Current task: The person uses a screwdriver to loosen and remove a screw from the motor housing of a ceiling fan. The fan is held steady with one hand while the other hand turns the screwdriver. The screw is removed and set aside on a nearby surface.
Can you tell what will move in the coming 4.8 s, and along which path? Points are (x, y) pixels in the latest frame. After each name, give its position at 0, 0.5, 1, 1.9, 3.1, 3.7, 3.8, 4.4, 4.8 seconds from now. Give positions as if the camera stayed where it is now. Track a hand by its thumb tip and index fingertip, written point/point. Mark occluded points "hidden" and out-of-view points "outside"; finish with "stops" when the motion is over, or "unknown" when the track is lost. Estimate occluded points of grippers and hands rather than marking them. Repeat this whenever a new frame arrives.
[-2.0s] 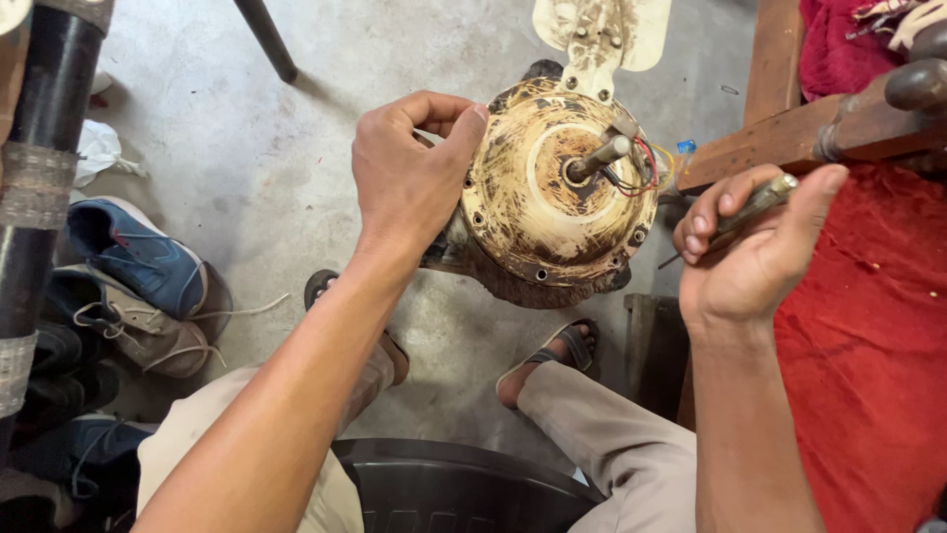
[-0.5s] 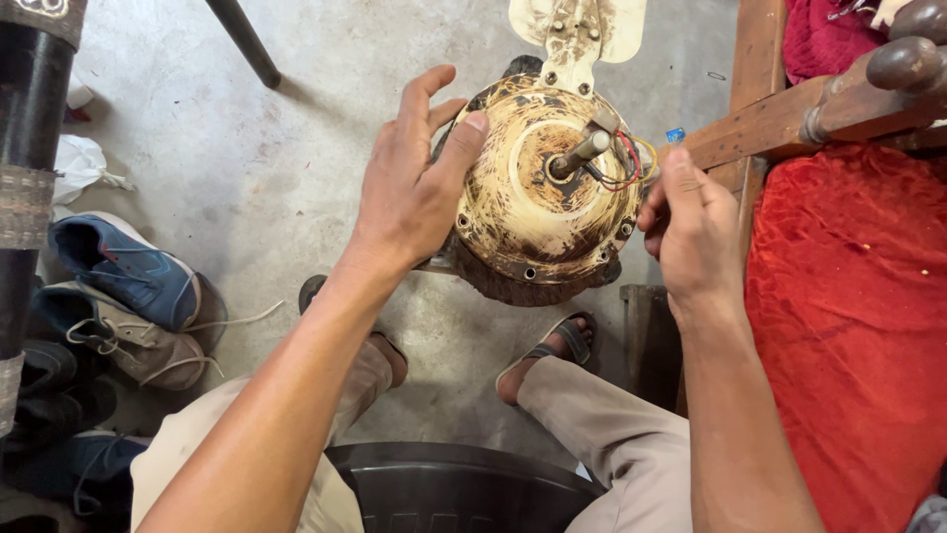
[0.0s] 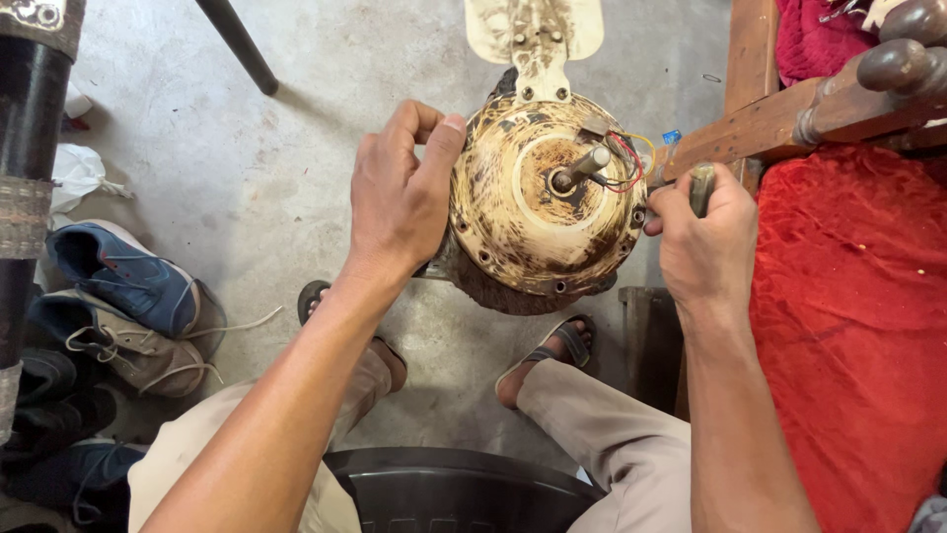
cream ceiling fan motor with one blade: (547, 190) (566, 185) (567, 182) (576, 183) (588, 181) (596, 184) stops
screwdriver with translucent green handle: (700, 192) (703, 192) (701, 191) (827, 183) (593, 152) (563, 156) (564, 154) (572, 150) (558, 146)
left hand: (450, 123)/(450, 157) (433, 111)/(445, 161) (435, 116)/(404, 100) (472, 168)/(466, 148) (492, 226)/(485, 215) (498, 212)/(503, 195) (495, 210)/(499, 191) (494, 216)/(493, 195) (507, 217)/(489, 205)
right hand: (661, 190)/(671, 202) (663, 192)/(683, 194) (669, 189)/(679, 198) outside/(870, 212) (666, 91)/(618, 185) (610, 98)/(575, 162) (619, 87)/(572, 146) (626, 89)/(571, 176) (627, 89)/(546, 166)

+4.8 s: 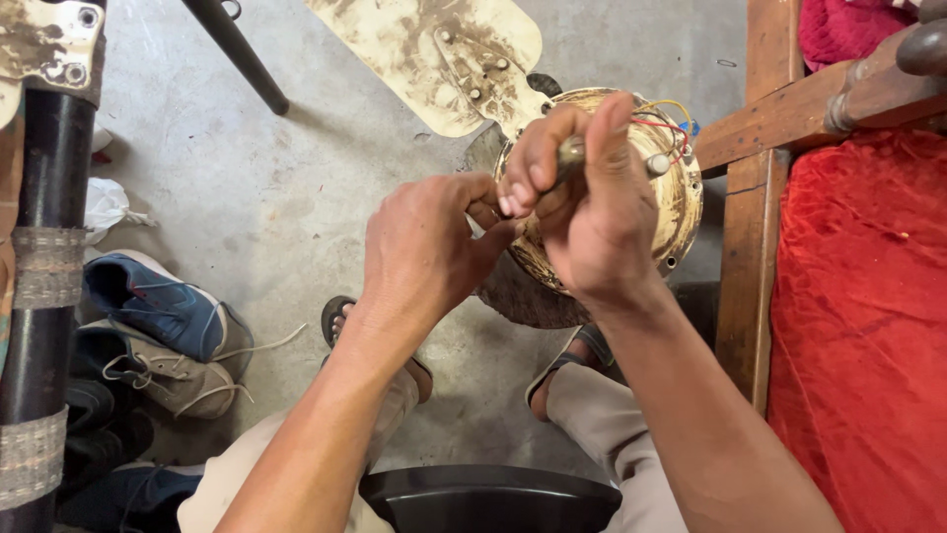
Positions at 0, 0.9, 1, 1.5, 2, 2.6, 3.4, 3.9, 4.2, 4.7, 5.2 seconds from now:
screwdriver with translucent green handle: (562, 166) (559, 175) (557, 188) (541, 206) (551, 211) (548, 200) (523, 226) (527, 214) (529, 201) (545, 196) (531, 182)
left hand: (513, 230)/(495, 220) (515, 231)/(496, 222) (511, 229)/(500, 217) (513, 228)/(502, 218) (508, 231)/(500, 222) (514, 222)/(503, 212) (495, 226)/(494, 221) (499, 234)/(501, 215) (517, 227)/(495, 222) (509, 224)/(501, 211) (523, 225)/(493, 225)
right hand: (631, 106)/(551, 184) (620, 121)/(538, 193) (615, 134)/(532, 216) (563, 160)/(543, 174) (597, 162)/(536, 243) (594, 144)/(530, 222) (536, 171)/(507, 226) (528, 192)/(536, 188) (554, 161)/(530, 186) (597, 178)/(519, 223) (576, 162)/(508, 199)

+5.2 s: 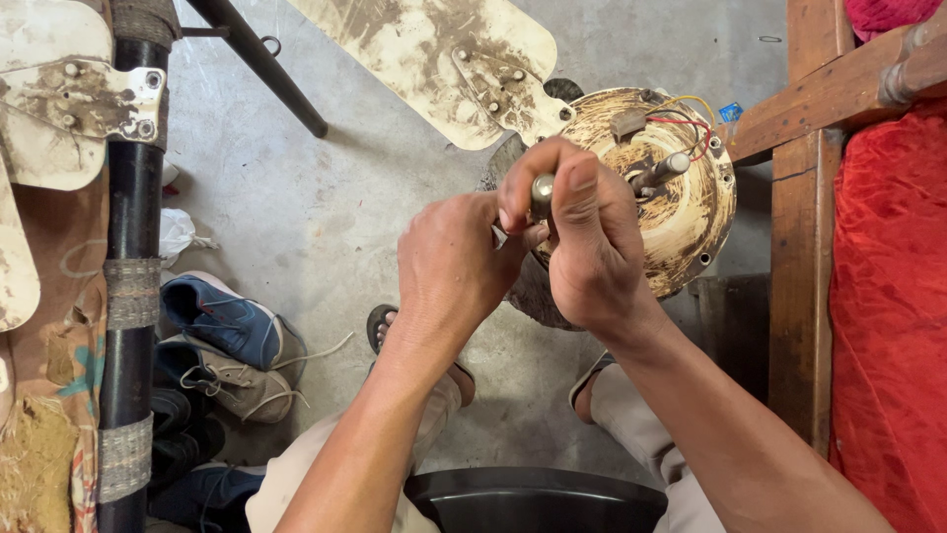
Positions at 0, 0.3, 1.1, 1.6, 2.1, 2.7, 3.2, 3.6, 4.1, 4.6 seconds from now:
screwdriver with translucent green handle: (542, 194) (531, 224) (531, 221) (540, 223) (563, 176) (572, 179) (573, 191) (574, 196) (563, 201) (554, 208)
left hand: (544, 232)/(515, 234) (516, 237)/(513, 228) (518, 237)/(508, 231) (517, 238)/(516, 227) (520, 242)/(513, 224) (528, 234)/(525, 215) stops
right hand: (582, 173)/(522, 211) (549, 221)/(524, 226) (539, 219)/(530, 204) (566, 216)/(530, 251) (624, 153)/(552, 180) (625, 126)/(574, 155) (616, 166)/(573, 172) (634, 157)/(565, 232) (625, 167)/(554, 217) (581, 195)/(554, 192)

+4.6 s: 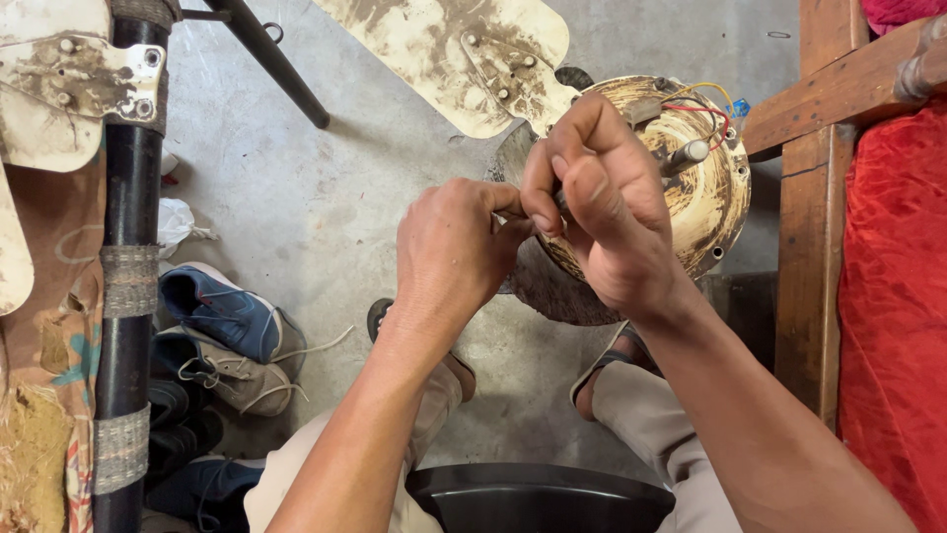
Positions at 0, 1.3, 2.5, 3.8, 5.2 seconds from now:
screwdriver with translucent green handle: (564, 197) (575, 179) (581, 198) (585, 179) (585, 182)
right hand: (594, 182)/(563, 182) (627, 142)/(574, 160) (608, 206)/(572, 190) (578, 189)/(630, 133) (580, 176)/(623, 146)

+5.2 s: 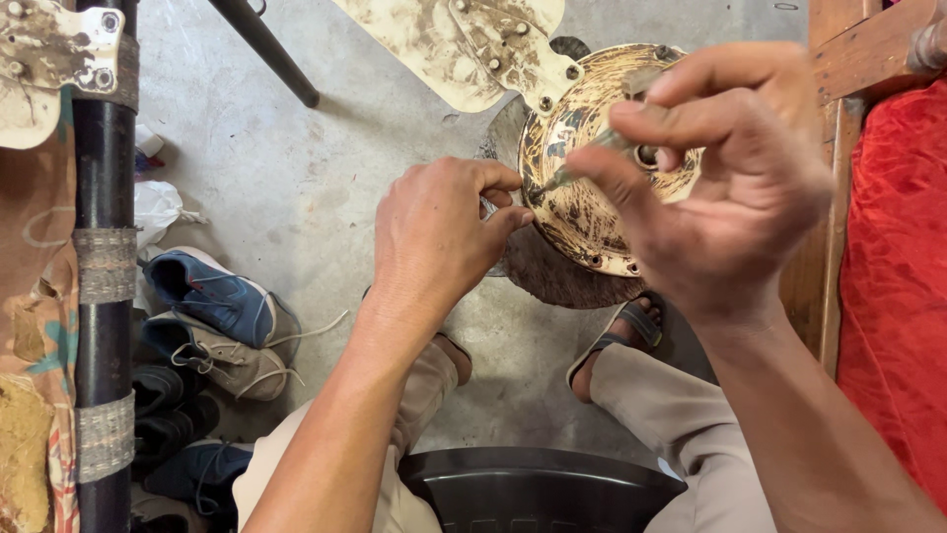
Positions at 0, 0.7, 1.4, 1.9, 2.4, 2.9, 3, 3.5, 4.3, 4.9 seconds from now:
right hand: (582, 149)/(630, 115) (585, 149)/(638, 137) (573, 175)/(641, 132) (563, 191)/(616, 154) (594, 153)/(643, 115) (596, 155)/(645, 117) (569, 188)/(645, 130) (584, 187)/(633, 141) (577, 175)/(645, 122) (581, 159)/(649, 126)

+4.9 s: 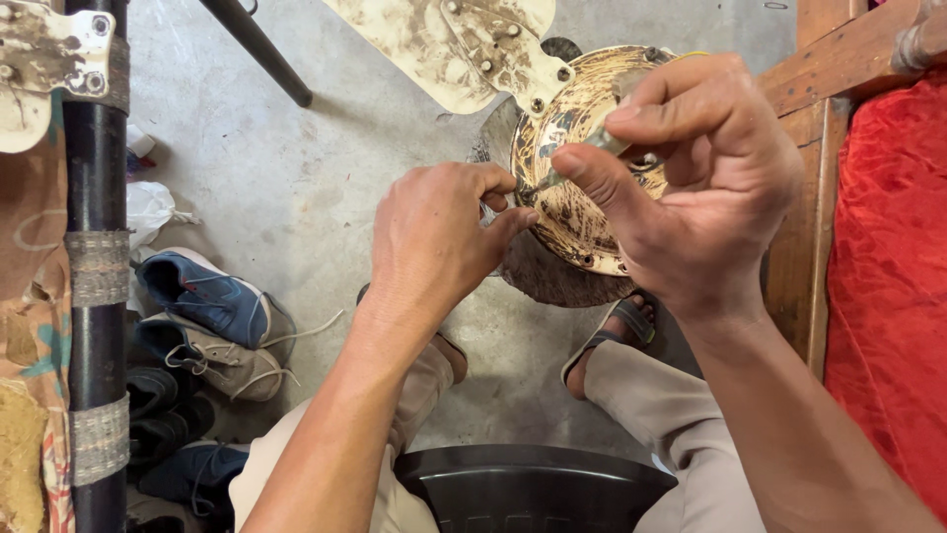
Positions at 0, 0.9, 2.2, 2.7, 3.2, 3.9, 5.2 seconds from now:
screwdriver with translucent green handle: (589, 151) (566, 160) (572, 157) (572, 154) (575, 144) (570, 154) (578, 152)
left hand: (535, 217)/(514, 193) (530, 219)/(515, 197) (532, 217)/(514, 195) (531, 217)/(513, 198) (528, 217)/(513, 198) (531, 216)/(513, 196) (504, 222)/(497, 218)
right hand: (571, 159)/(638, 127) (569, 173)/(625, 149) (597, 164)/(639, 131) (595, 166)/(635, 136) (580, 140)/(636, 119) (583, 161)/(626, 129) (606, 153)/(637, 128)

